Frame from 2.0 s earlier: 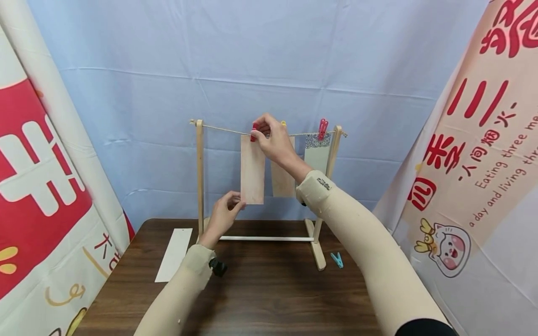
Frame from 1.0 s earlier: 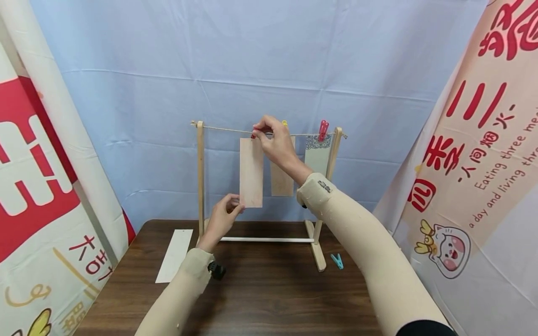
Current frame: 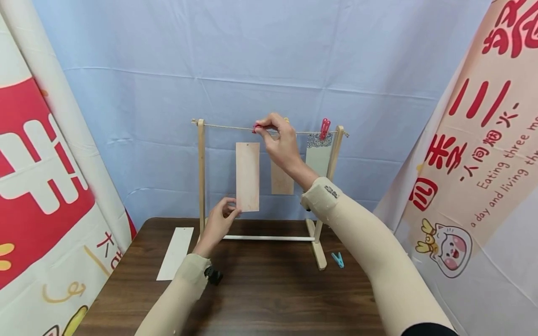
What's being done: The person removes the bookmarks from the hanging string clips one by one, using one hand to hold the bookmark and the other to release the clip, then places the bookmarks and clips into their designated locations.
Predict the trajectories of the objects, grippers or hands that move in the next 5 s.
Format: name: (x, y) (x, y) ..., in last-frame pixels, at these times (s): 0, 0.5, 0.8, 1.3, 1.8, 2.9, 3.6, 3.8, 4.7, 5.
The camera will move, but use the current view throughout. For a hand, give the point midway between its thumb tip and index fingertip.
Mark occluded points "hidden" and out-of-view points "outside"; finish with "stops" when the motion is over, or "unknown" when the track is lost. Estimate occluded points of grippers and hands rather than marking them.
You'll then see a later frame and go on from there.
pale pink paper bookmark: (247, 177) (243, 180) (241, 183) (237, 187) (234, 193) (228, 203) (224, 209) (224, 211) (218, 219) (215, 223)
red plastic clothespin: (257, 129) (261, 133) (264, 139) (268, 152) (276, 166) (283, 190) (288, 203) (291, 207) (303, 222) (307, 227)
left hand: (246, 206) (242, 209) (241, 212) (237, 218) (235, 222) (229, 232) (225, 239) (224, 241) (217, 250) (214, 253)
right hand: (261, 128) (267, 134) (269, 140) (272, 154) (280, 166) (287, 190) (293, 203) (295, 207) (306, 223) (311, 227)

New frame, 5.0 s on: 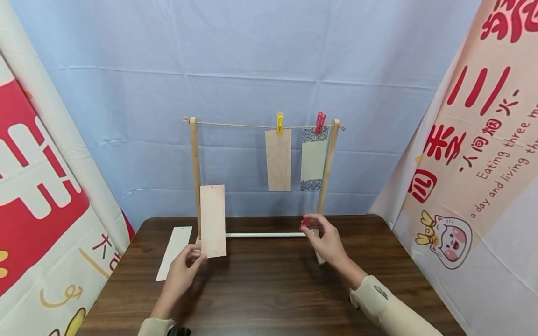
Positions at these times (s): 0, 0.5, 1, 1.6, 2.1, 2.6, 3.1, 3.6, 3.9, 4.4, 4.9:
pale pink paper bookmark: (213, 221) (207, 228) (201, 235) (191, 241) (184, 244) (179, 245) (173, 248) stops
red plastic clothespin: (305, 223) (314, 228) (322, 234) (331, 238) (336, 240) (341, 241) (345, 241) (347, 242) (347, 243) (349, 246) (349, 248)
left hand: (212, 252) (206, 258) (200, 267) (188, 273) (181, 277) (175, 277) (168, 277) (164, 275) stops
right hand: (309, 223) (317, 229) (326, 234) (334, 239) (340, 240) (345, 240) (350, 240) (353, 242) (354, 244) stops

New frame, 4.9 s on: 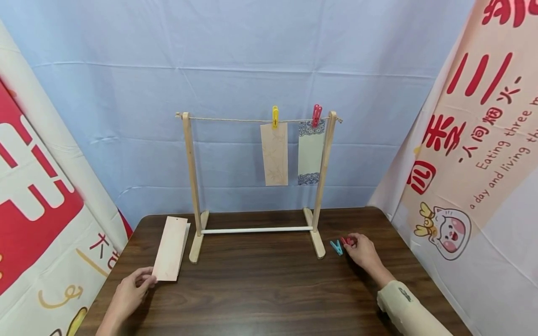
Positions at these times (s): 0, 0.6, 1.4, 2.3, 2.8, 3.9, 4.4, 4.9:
right hand: (353, 240) (353, 240) (351, 242) (350, 242) (350, 241) (342, 233) stops

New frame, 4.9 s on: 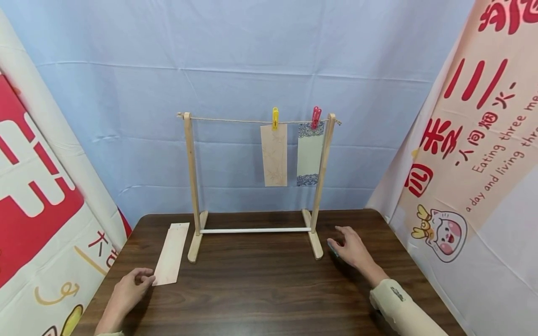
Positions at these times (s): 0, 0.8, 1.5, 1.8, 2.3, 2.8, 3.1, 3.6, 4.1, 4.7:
left hand: (159, 273) (164, 266) (174, 258) (179, 253) (187, 244) (199, 236) (204, 231) (212, 227) (218, 221) (226, 214)
right hand: (338, 233) (331, 229) (327, 226) (325, 224) (323, 219) (319, 212) (316, 210) (313, 205) (310, 201) (306, 194)

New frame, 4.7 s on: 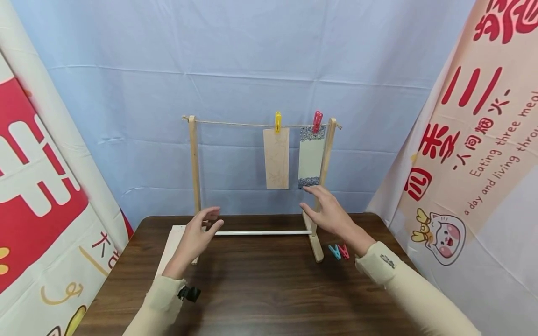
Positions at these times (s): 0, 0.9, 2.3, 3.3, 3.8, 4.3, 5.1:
left hand: (228, 215) (240, 205) (257, 196) (266, 191) (268, 189) (270, 188) (276, 187)
right hand: (308, 196) (304, 179) (294, 150) (290, 134) (288, 131) (286, 127) (284, 122)

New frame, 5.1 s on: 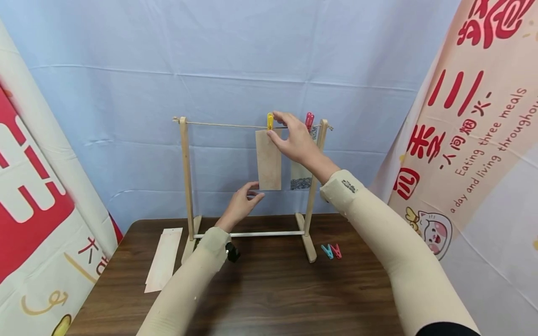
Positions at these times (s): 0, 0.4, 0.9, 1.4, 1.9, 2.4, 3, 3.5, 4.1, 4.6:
beige paper bookmark: (269, 161) (269, 162) (269, 165) (267, 166) (267, 168) (267, 168) (268, 168) (267, 168) (267, 171) (264, 174)
left hand: (269, 189) (270, 192) (271, 197) (269, 196) (268, 197) (269, 197) (268, 197) (268, 197) (267, 200) (264, 203)

